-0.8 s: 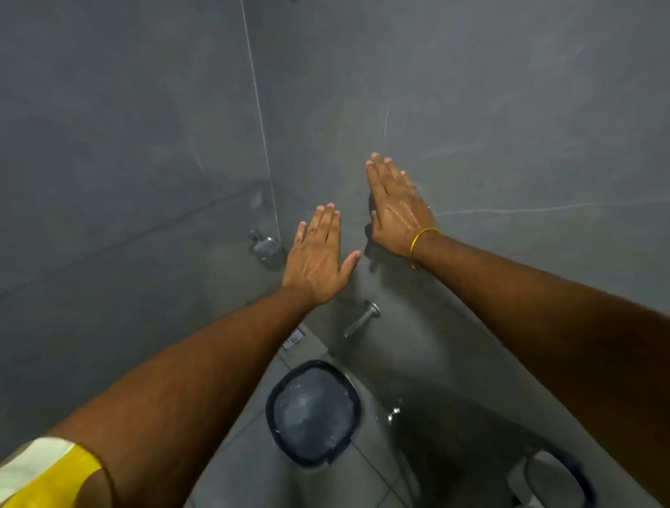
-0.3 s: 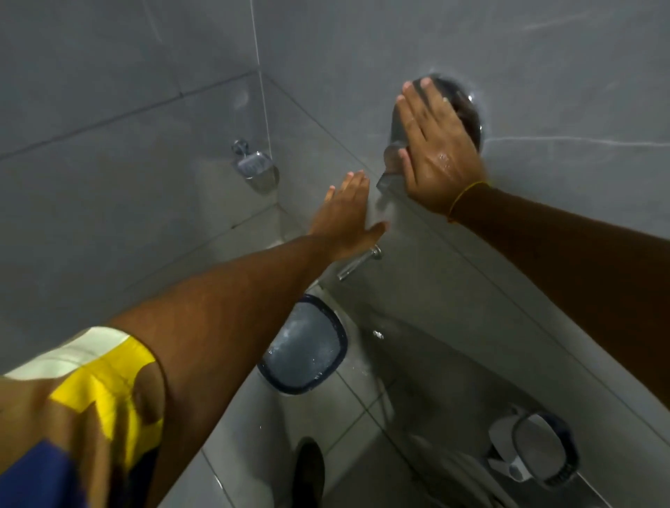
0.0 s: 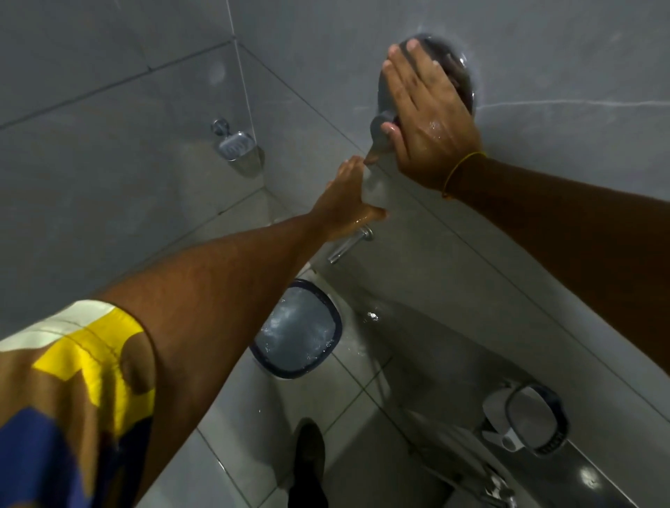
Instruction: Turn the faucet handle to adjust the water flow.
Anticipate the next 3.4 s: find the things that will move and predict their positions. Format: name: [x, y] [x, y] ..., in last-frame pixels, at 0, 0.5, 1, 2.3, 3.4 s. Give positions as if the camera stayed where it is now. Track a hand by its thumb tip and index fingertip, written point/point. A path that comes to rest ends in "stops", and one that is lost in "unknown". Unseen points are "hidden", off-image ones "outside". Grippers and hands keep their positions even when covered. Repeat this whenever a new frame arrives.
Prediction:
left hand: [389, 213]/[373, 173] [389, 207]/[368, 154] [374, 208]/[364, 163] [355, 215]/[332, 150] [350, 222]/[328, 152]
right hand: [384, 116]/[397, 53] [389, 117]/[398, 53] [395, 116]/[397, 54] [390, 131]/[394, 63] [436, 57]/[444, 71]

